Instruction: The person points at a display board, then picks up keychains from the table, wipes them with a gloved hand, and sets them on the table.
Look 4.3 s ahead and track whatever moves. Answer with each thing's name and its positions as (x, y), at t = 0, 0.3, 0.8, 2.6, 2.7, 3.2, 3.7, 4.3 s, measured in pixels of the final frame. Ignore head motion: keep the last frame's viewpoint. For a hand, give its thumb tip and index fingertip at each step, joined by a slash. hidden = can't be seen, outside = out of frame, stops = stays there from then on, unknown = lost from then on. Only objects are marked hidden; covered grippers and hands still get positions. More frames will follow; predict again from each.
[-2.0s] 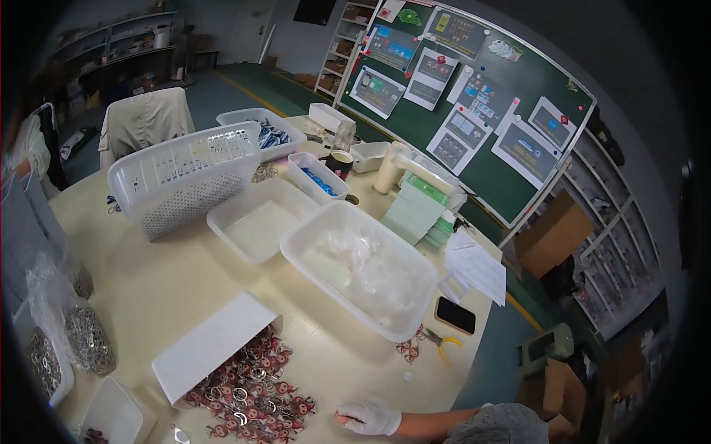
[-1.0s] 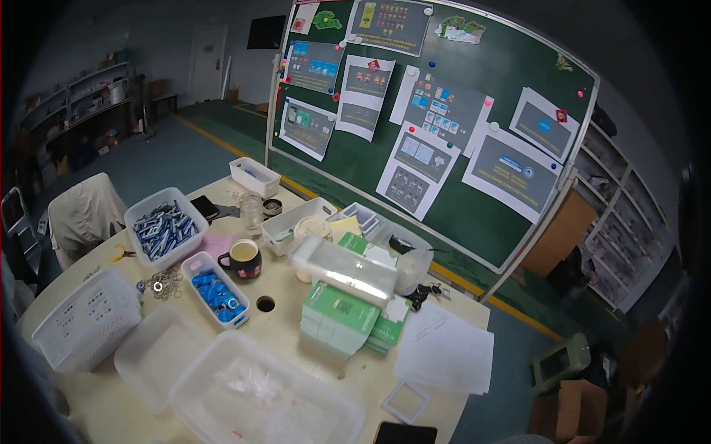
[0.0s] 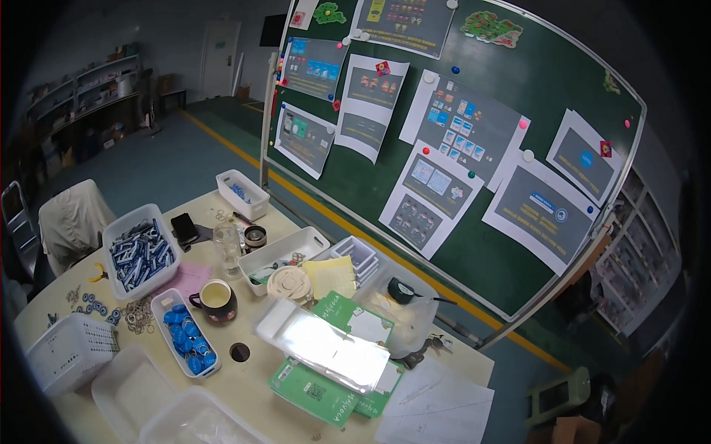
left hand: (208, 423)/(217, 421) (185, 406)/(194, 405) (163, 383)/(172, 383) unknown
right hand: outside/(318, 440) (320, 437)/(314, 430) (315, 428)/(309, 420) unknown

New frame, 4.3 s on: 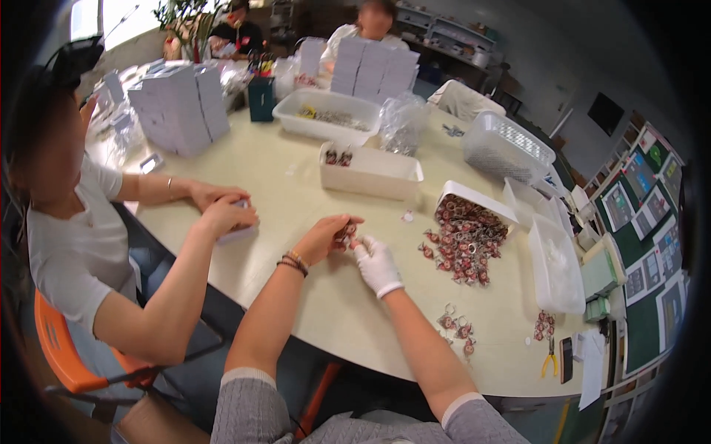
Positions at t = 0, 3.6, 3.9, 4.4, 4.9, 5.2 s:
red cartoon figure keychain: (348, 234) hidden hidden (344, 243) (357, 241) (360, 246)
left hand: (344, 220)/(357, 225) (286, 231)/(294, 237) (298, 237)/(307, 234) (343, 225)/(342, 241) (353, 226)/(345, 246) (358, 230)/(355, 249)
right hand: (351, 244)/(350, 244) (651, 223)/(664, 213) (638, 218)/(648, 206) (525, 276)/(520, 259) (374, 273)/(369, 265) (367, 263)/(364, 249)

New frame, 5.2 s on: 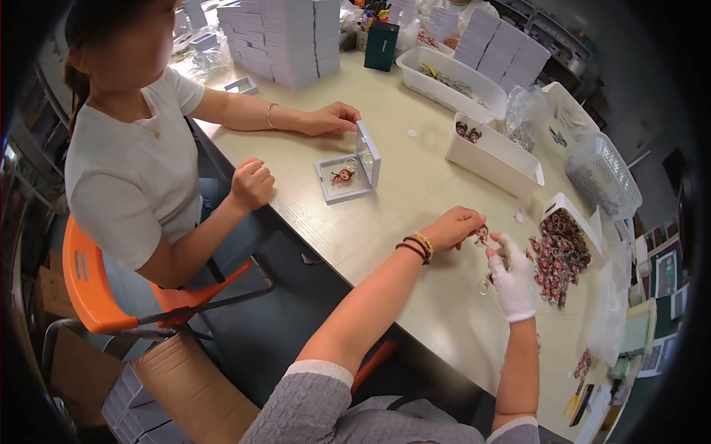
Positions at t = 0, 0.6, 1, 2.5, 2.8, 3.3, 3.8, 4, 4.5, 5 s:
red cartoon figure keychain: (481, 234) (495, 257) (523, 287) (546, 334) stops
left hand: (485, 216)/(475, 235) (496, 244)/(488, 259) (526, 277)/(515, 289) (543, 334)/(540, 337) (543, 334)/(540, 335) (543, 331)/(539, 331) (536, 336)/(533, 336) (536, 339)/(533, 340) (536, 336)/(534, 337) (543, 331)/(540, 335)
right hand: (490, 256)/(490, 240) (505, 266)/(500, 258) (553, 310)/(550, 303) (548, 338)/(551, 333) (549, 336)/(553, 335) (542, 335)/(548, 335) stops

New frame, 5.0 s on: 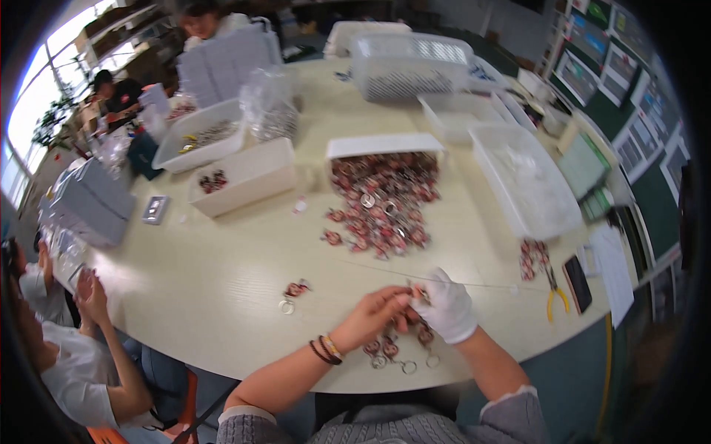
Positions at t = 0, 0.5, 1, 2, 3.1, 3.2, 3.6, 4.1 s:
red cartoon figure keychain: (414, 293) (409, 296) (415, 298) (421, 299) (368, 258) (382, 266) (393, 273) (394, 278)
left hand: (404, 298)/(415, 297) (404, 305)/(418, 295) (408, 313)/(416, 291) (414, 305)/(422, 293) (354, 258)/(373, 255) (370, 266)/(389, 263) (386, 272)/(402, 279) (390, 278)/(407, 277)
right hand: (413, 296)/(422, 291) (423, 294)/(423, 283) (424, 298)/(428, 289) (416, 300)/(431, 296) (444, 298)/(448, 292) (468, 256)/(473, 251) (491, 161)/(492, 170) (447, 166)/(439, 160)

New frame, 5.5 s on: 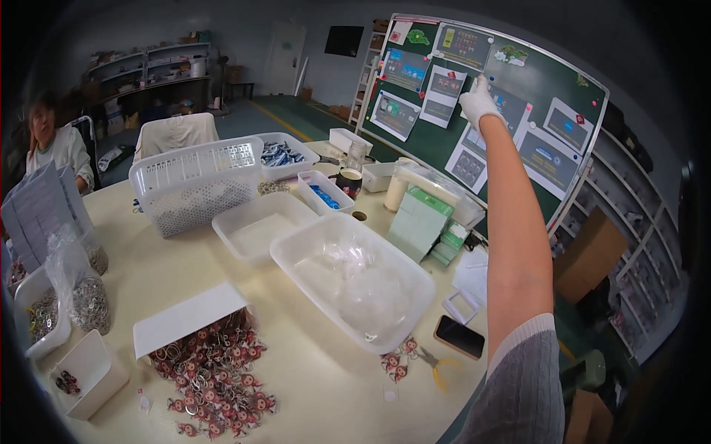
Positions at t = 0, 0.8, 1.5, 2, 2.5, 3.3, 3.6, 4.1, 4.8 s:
left hand: outside outside outside outside/(261, 437) outside/(213, 437) outside outside outside outside
right hand: (464, 97)/(481, 75) (463, 94)/(480, 74) (367, 210)/(354, 173) (354, 432)/(332, 430) (319, 430)/(297, 421) outside/(299, 434) outside/(301, 438) outside/(301, 443) outside/(285, 440)

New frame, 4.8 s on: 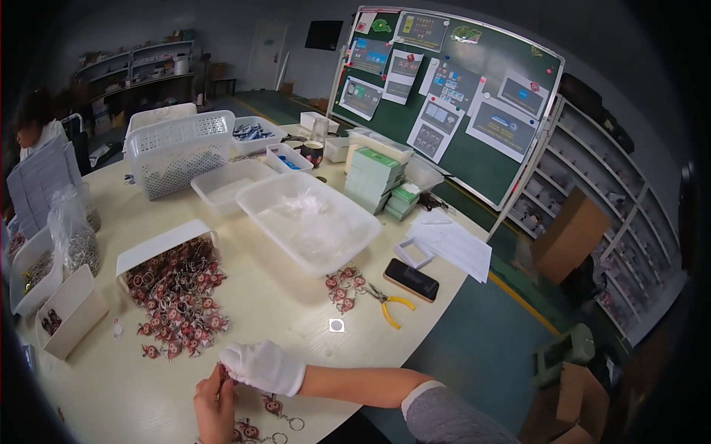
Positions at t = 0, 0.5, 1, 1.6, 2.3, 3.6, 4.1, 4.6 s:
left hand: (229, 385)/(223, 369) (230, 394)/(223, 375) (236, 397)/(236, 390) (237, 398)/(232, 391) (235, 398)/(230, 392) (216, 394)/(216, 386) (234, 403)/(217, 387) (238, 403)/(226, 383)
right hand: (229, 368)/(232, 359) (234, 375)/(236, 367) (231, 387)/(240, 384) (232, 385)/(237, 381) (232, 391)/(237, 384) (247, 422)/(248, 413) (236, 376)/(243, 385) (232, 397)/(226, 388)

